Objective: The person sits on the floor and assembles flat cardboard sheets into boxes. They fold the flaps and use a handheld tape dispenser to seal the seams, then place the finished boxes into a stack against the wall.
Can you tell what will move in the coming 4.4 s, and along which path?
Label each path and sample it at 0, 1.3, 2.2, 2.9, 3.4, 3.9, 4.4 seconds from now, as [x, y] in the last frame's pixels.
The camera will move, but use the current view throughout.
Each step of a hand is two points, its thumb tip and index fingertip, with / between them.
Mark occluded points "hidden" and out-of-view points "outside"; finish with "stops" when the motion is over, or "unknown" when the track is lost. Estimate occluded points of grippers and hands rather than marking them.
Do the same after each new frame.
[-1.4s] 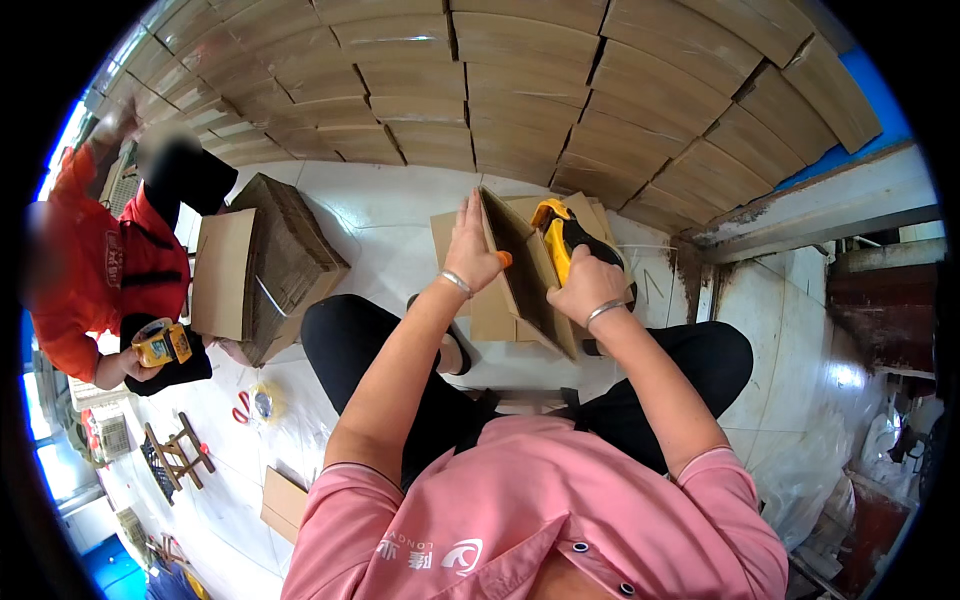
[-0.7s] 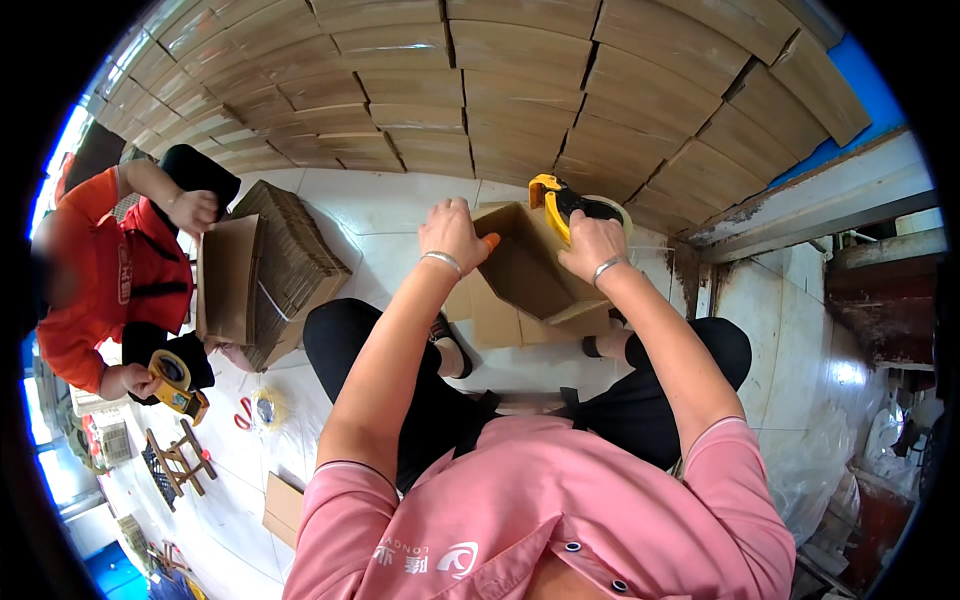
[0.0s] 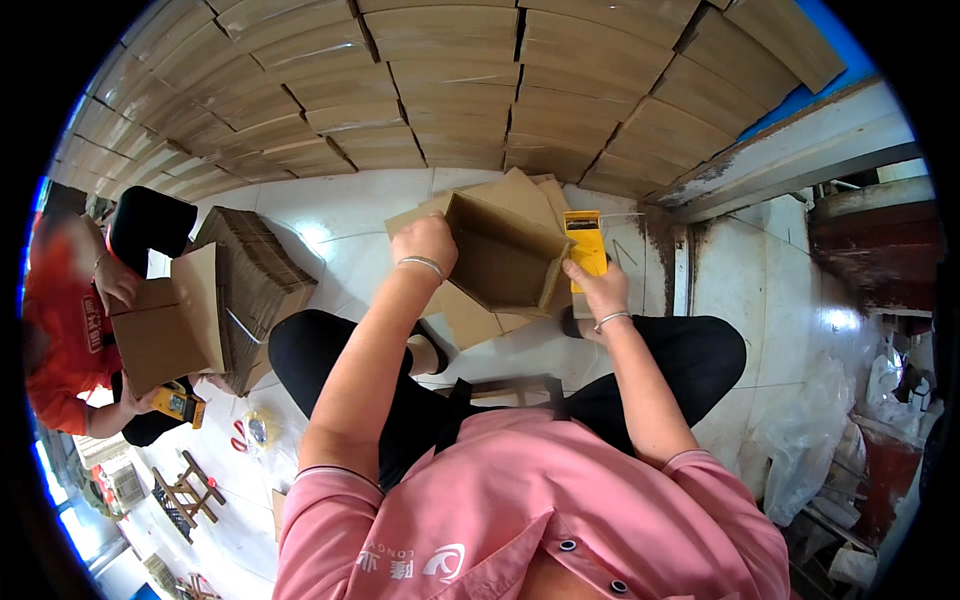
yellow tape dispenser: [585, 246] [595, 226] [526, 262] [507, 277] [509, 256] stops
brown cardboard box: [495, 255] [499, 278] [497, 285] [474, 288] stops
left hand: [442, 234]/[436, 230] [453, 235]/[451, 220] [457, 261]/[447, 225] [421, 259]/[431, 255] [441, 247]/[448, 243] [425, 236]/[443, 241] [441, 226]/[456, 229]
right hand: [565, 261]/[578, 265] [606, 245]/[608, 238] [551, 280]/[551, 269] [523, 299]/[531, 286] [525, 271]/[537, 258] stops

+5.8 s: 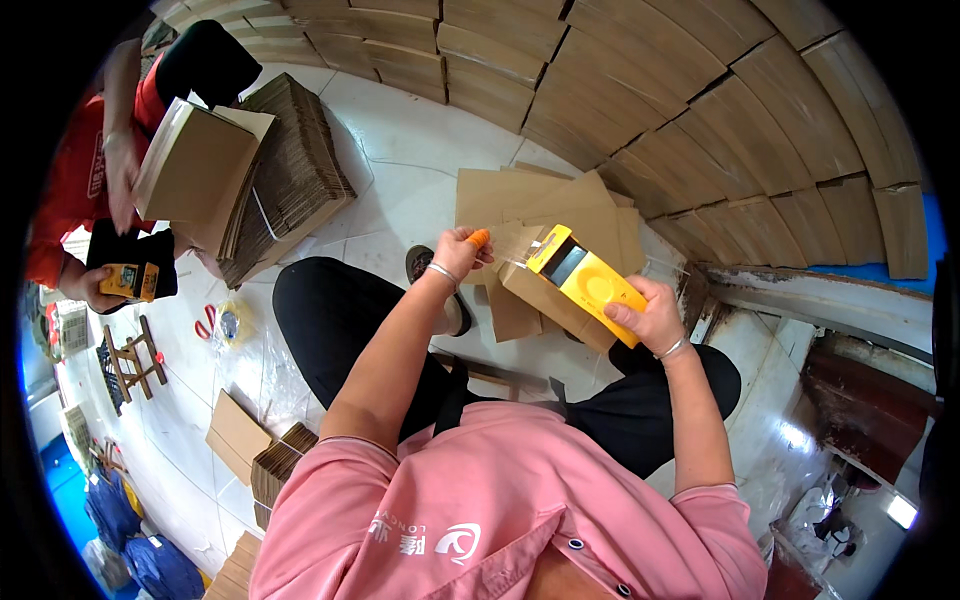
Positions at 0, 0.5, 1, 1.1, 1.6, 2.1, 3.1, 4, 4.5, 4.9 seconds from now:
yellow tape dispenser: [585, 283] [578, 279] [569, 290] [577, 297] [641, 348] [623, 309] [895, 298] hidden [654, 272] [659, 266]
brown cardboard box: [555, 292] [552, 288] [560, 281] [569, 286] [598, 299] [597, 297] hidden hidden hidden hidden
brown cardboard box: [573, 210] [573, 210] [573, 210] [573, 210] [573, 210] [573, 210] [573, 210] [573, 210] [544, 257] [552, 239]
left hand: [486, 233]/[489, 243] [507, 274]/[517, 221] [517, 306]/[559, 234] [519, 307]/[561, 234] [513, 298]/[557, 225] [566, 313]/[583, 238] unknown
right hand: [604, 309]/[616, 301] [596, 307]/[612, 297] [585, 315]/[601, 303] [592, 324]/[608, 316] [642, 360]/[656, 357] [614, 322]/[618, 326] [859, 328]/[867, 321] unknown

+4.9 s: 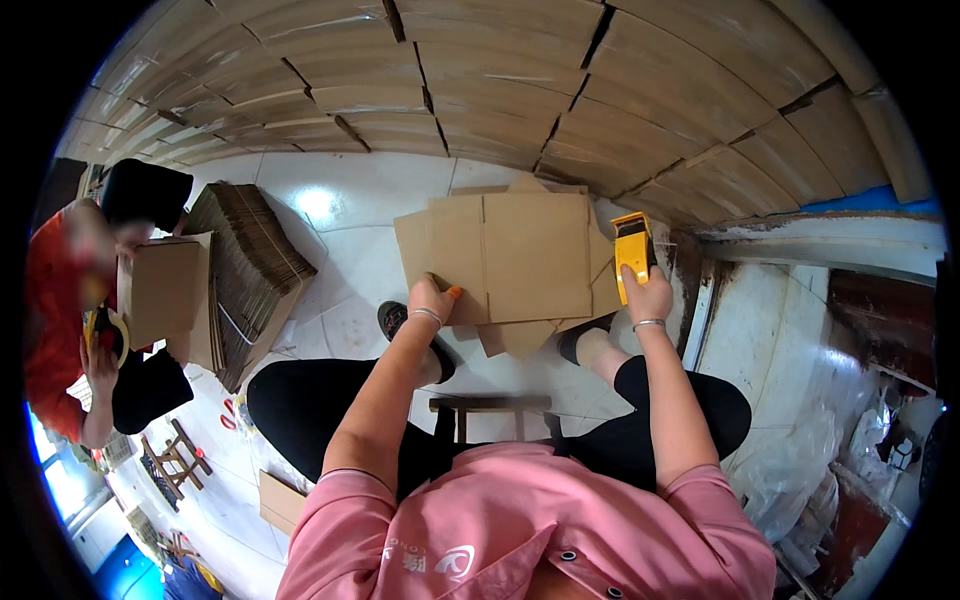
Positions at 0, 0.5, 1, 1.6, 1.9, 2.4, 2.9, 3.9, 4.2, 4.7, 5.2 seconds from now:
yellow tape dispenser: [633, 255] [624, 258] [630, 241] [607, 255] [593, 280] [596, 284] [549, 319] [580, 349] [572, 320] [513, 321] [498, 329]
brown cardboard box: [513, 258] [520, 256] [507, 249] [518, 263] [500, 297] [489, 293] [488, 298] [504, 308] [513, 325] [481, 334] [467, 353]
pile of flat cardboard sheets: [507, 270] [507, 270] [507, 270] [514, 247] [492, 272] [414, 437] stops
left hand: [453, 287]/[428, 276] [446, 269]/[424, 271] [423, 243]/[411, 246] [526, 186]/[498, 201] [506, 215]/[477, 216] [429, 313]/[409, 315] [438, 300]/[419, 301] [474, 365]/[496, 374] [485, 376]/[475, 364] [482, 311]/[451, 268] [451, 310]/[401, 249]
right hand: [627, 266]/[643, 276] [615, 264]/[629, 276] [627, 243]/[633, 258] [608, 256]/[605, 266] [598, 282]/[595, 294] [600, 293]/[598, 300] [551, 331]/[559, 334] [552, 360]/[570, 351] [547, 366]/[579, 351] [497, 349]/[528, 326] [506, 373]/[527, 346]

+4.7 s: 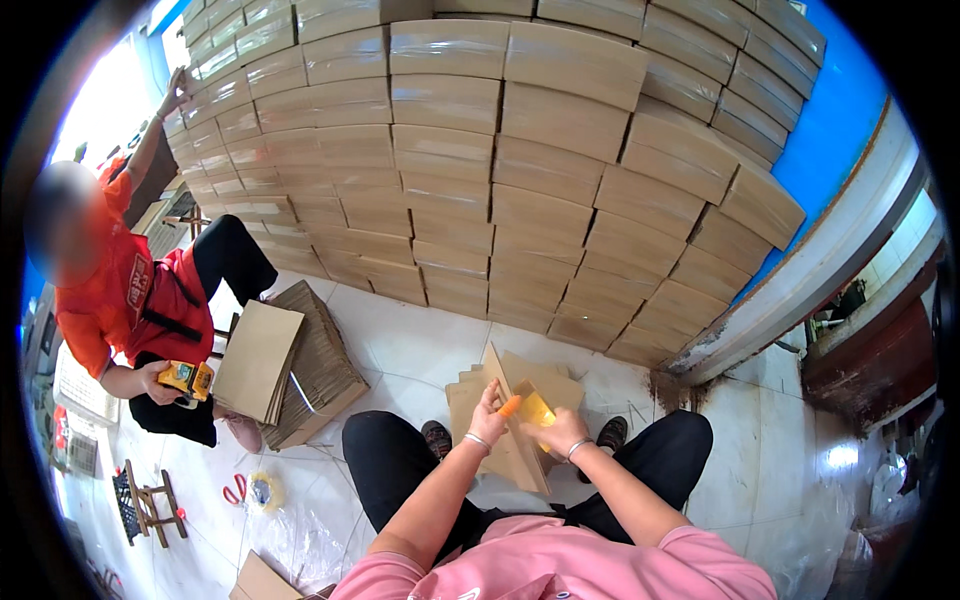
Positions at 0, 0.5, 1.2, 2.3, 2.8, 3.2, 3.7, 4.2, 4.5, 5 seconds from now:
yellow tape dispenser: [537, 411] [528, 412] [533, 353] [593, 390] [592, 396] [596, 392] [591, 394] [584, 370] [536, 404] [533, 402]
brown cardboard box: [514, 420] [507, 428] [516, 427] [531, 410] [532, 410] [539, 416] [533, 408] [529, 414] [518, 416] [511, 431]
left hand: [518, 399]/[494, 378] [498, 394]/[470, 349] [487, 402]/[474, 389] [502, 412]/[491, 387] [509, 415]/[497, 395] [527, 410]/[505, 402] [511, 385]/[503, 367] [509, 392]/[501, 386] [501, 394]/[499, 369] [480, 383]/[491, 397]
right hand: [527, 428]/[547, 419] [533, 446]/[548, 425] [533, 390]/[551, 372] [579, 403]/[589, 402] [575, 416]/[591, 410] [572, 418]/[598, 409] [568, 420]/[597, 415] [600, 382]/[596, 381] [554, 410]/[555, 406] [551, 415]/[553, 408]

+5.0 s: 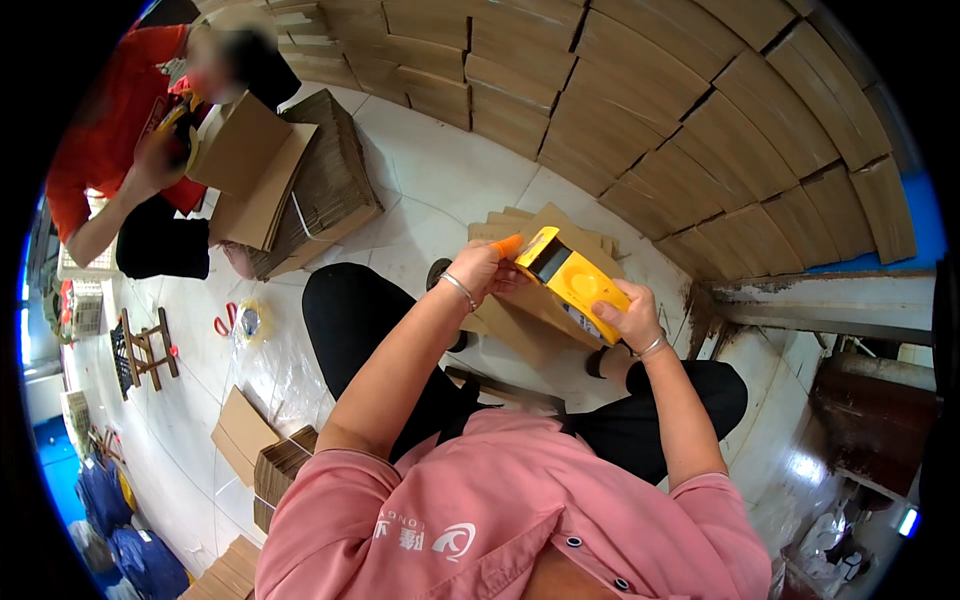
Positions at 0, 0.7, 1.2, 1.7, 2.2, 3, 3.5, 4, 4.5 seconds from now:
yellow tape dispenser: [574, 280] [574, 295] [565, 291] [568, 288] [632, 328] [617, 310] [672, 305] [751, 288] [737, 280]
brown cardboard box: [540, 300] [540, 300] [532, 308] [535, 301] [568, 298] [563, 291] [724, 305] hidden hidden
left hand: [517, 237]/[526, 256] [478, 240]/[480, 249] [483, 267]/[476, 270] [519, 324]/[528, 239] [516, 314]/[541, 238] [577, 355]/[617, 317] [704, 266]/[712, 230] unknown
right hand: [592, 305]/[595, 295] [593, 313]/[597, 304] [581, 306]/[590, 301] [583, 303]/[590, 300] [647, 350]/[655, 342] [603, 336]/[605, 337] [663, 313]/[673, 323] [753, 299]/[741, 311] [740, 296]/[729, 311]

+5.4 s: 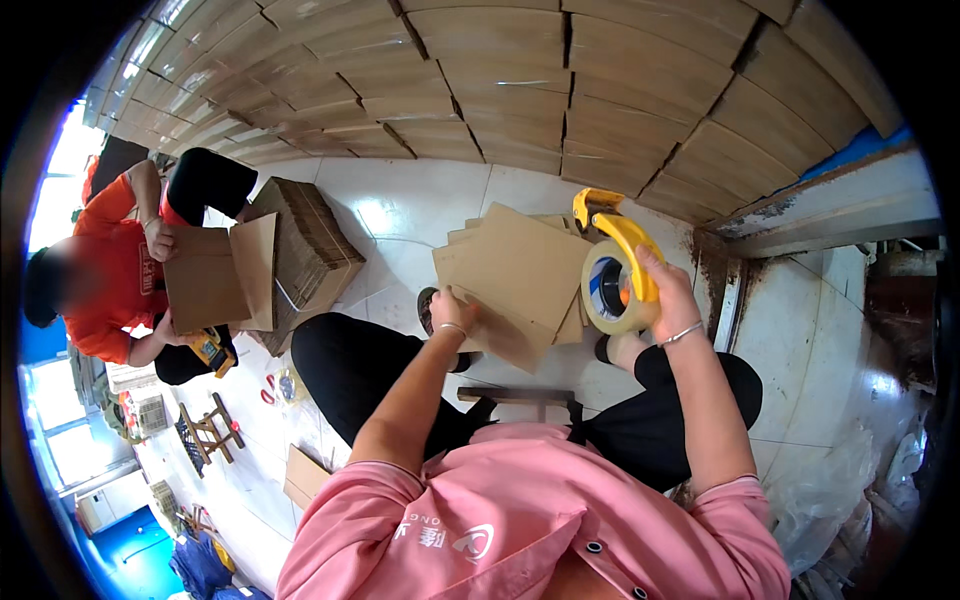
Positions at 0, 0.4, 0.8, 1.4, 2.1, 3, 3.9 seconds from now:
yellow tape dispenser: [618, 258] [599, 248] [604, 250] [543, 267] [561, 257] [592, 266] [584, 250]
brown cardboard box: [518, 282] [517, 285] [511, 285] [519, 288] [512, 283] [494, 279] [504, 274]
left hand: [478, 305]/[452, 286] [492, 320]/[456, 278] [490, 308]/[473, 299] [524, 324]/[515, 284] [485, 252]/[468, 193] [444, 283]/[415, 237] [473, 285]/[462, 269]
right hand: [646, 244]/[633, 259] [594, 261]/[598, 263] [587, 264]/[599, 269] [514, 296]/[551, 295] [546, 306]/[574, 291] [564, 302]/[600, 290] [552, 282]/[585, 282]

